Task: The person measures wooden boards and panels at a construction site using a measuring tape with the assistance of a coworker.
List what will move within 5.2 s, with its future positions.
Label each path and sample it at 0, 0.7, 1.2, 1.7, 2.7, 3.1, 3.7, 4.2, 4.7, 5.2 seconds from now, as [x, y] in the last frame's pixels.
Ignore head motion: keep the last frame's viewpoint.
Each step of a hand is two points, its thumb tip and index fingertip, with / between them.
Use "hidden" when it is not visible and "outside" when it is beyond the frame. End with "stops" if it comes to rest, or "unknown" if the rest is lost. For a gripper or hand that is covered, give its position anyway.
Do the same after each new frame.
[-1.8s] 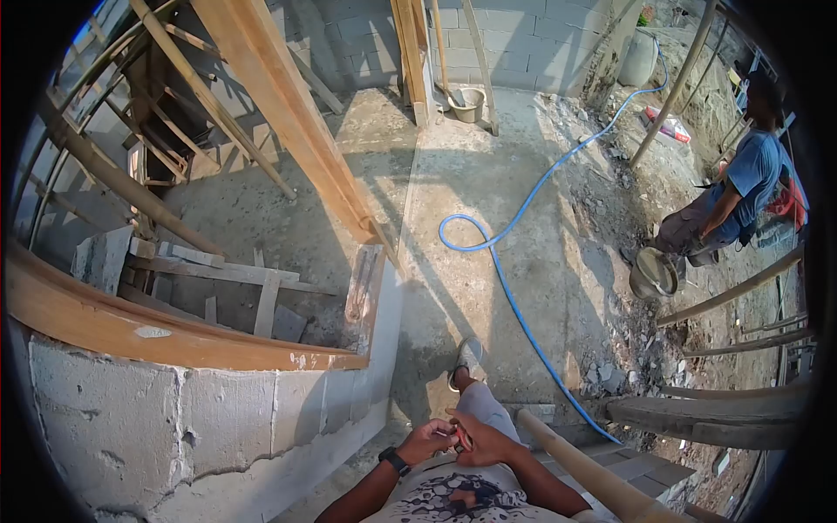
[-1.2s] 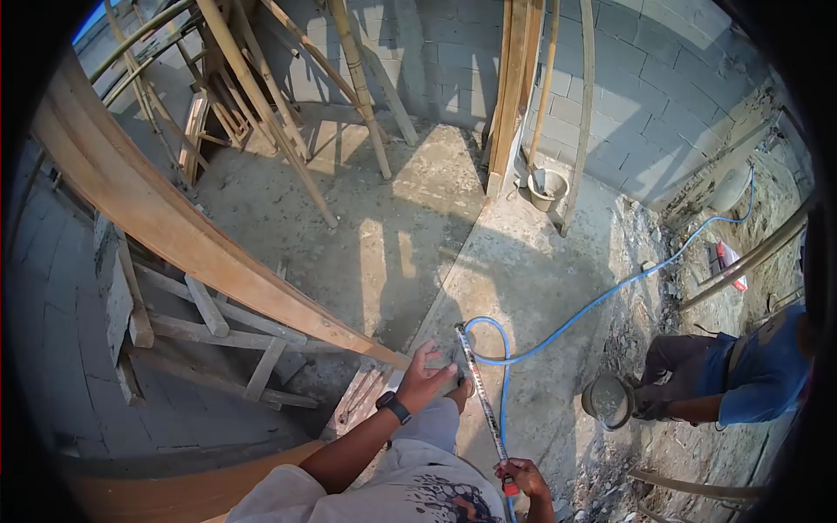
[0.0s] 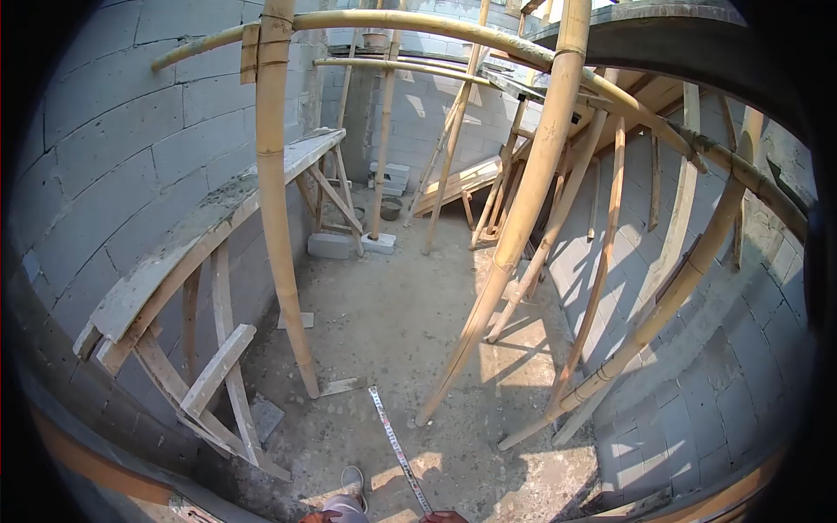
red tape measure: [430, 518] [441, 334] [442, 261] [451, 220] [481, 184] [479, 171] [491, 176] stops

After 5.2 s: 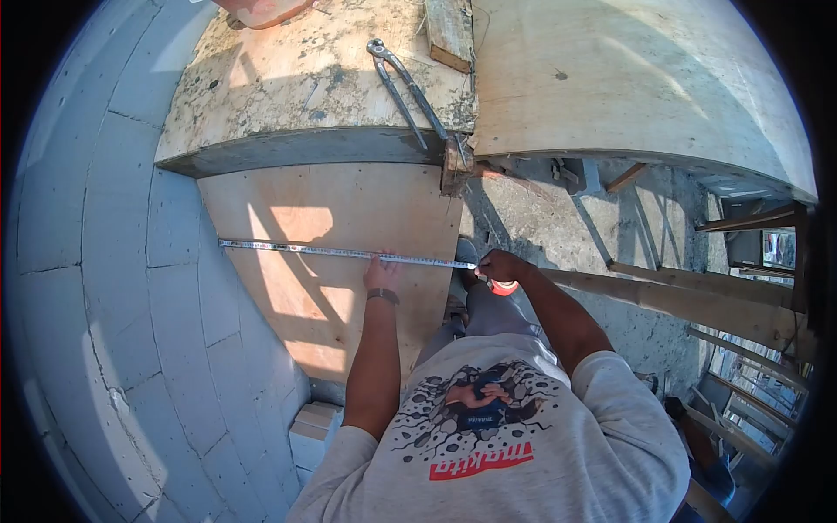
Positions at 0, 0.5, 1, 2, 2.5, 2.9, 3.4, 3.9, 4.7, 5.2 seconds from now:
red tape measure: [502, 284] [520, 289] [518, 291] [518, 289] [517, 288] [524, 293] [517, 304] [523, 344] [466, 337] [533, 324]
left hand: [373, 254]/[380, 252] [371, 259]/[378, 254] [404, 289]/[405, 287] [433, 345]/[428, 350] [444, 347]/[435, 345] [446, 332]/[441, 333] [427, 320]/[421, 316] [363, 287]/[376, 267] [444, 348]/[438, 312] [460, 355]/[453, 339]
right hand: [475, 272]/[481, 274] [493, 278]/[496, 281] [492, 280]/[495, 281] [492, 277]/[496, 281] [492, 277]/[495, 281] [498, 282]/[501, 286] [491, 296]/[496, 298] [490, 321]/[493, 331] [436, 306]/[434, 323] [491, 316]/[507, 317]

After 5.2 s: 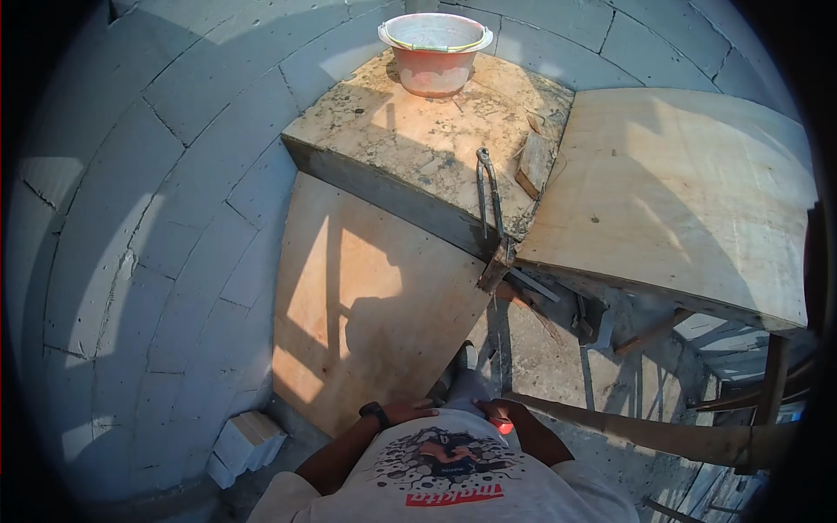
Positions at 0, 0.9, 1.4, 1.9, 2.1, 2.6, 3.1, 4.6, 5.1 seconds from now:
red tape measure: [504, 425] [501, 432] [508, 429] [433, 394] [412, 396] [372, 422] [377, 415] [434, 412] [434, 427]
left hand: [434, 415]/[431, 405] [436, 411]/[426, 412] [434, 410]/[428, 407] [444, 370]/[453, 346] [435, 384]/[438, 364] [390, 402]/[393, 411] [383, 393]/[390, 408] [452, 378]/[458, 400] [452, 395]/[468, 405]
right hand: [471, 402]/[483, 412] [471, 410]/[484, 415] [482, 413]/[488, 415] [439, 354]/[431, 364] [458, 334]/[446, 339] [544, 255]/[511, 248] [458, 409]/[474, 409] [487, 322]/[495, 331] [587, 172]/[595, 183]

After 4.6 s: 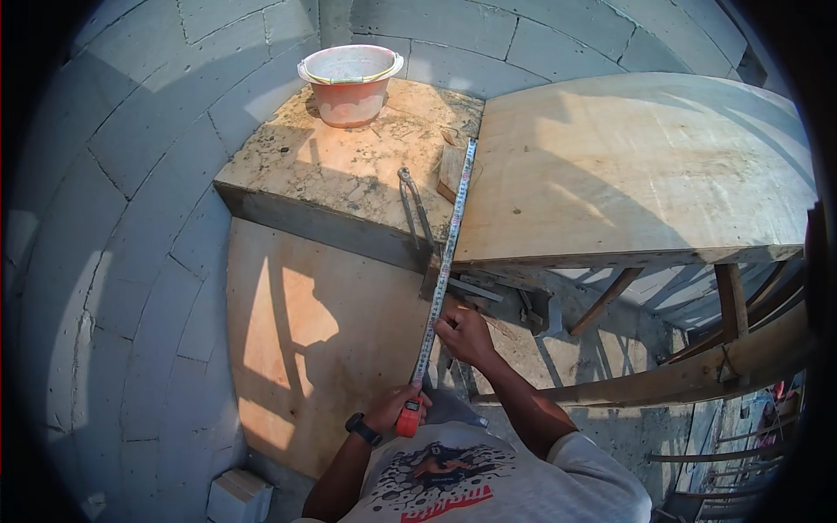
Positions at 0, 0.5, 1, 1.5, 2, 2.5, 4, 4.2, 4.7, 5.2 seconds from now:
red tape measure: [408, 418] [412, 432] [440, 373] [456, 300] [473, 287] [472, 283] [469, 280] stops
left hand: [416, 383]/[427, 403] [421, 397]/[439, 403] [448, 330]/[466, 338] [463, 266]/[480, 276] [478, 263]/[494, 271] [476, 260]/[491, 267] stops
right hand: [436, 323]/[445, 330] [502, 170]/[511, 178] [496, 156]/[501, 154] [495, 142]/[505, 145] [515, 96]/[506, 96] [512, 99]/[506, 99] [507, 98]/[510, 100] [508, 101]/[510, 103] [507, 106]/[512, 105] [507, 109]/[512, 105]

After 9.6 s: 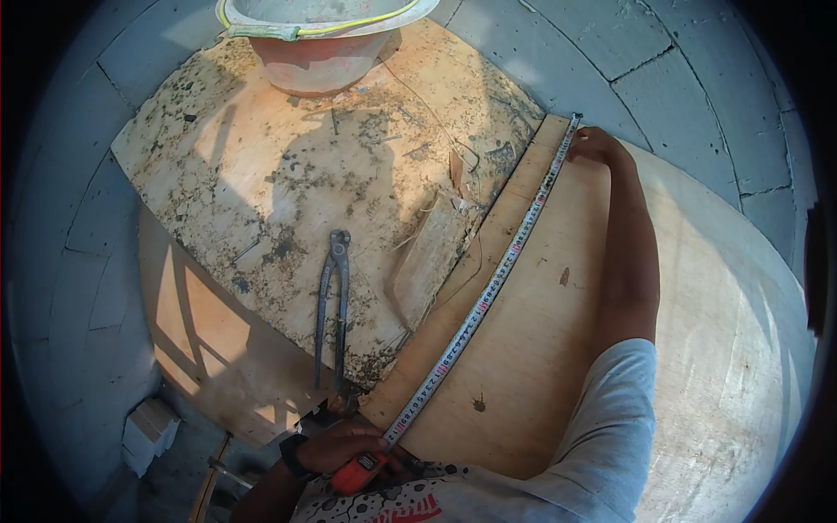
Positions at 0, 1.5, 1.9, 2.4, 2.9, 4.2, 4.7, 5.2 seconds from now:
right hand: [572, 157]/[577, 145] [577, 157]/[580, 144] [577, 154]/[581, 143] [577, 160]/[572, 157] [577, 161]/[573, 158] [570, 189]/[574, 179] [568, 200]/[574, 171] [563, 203]/[575, 169]

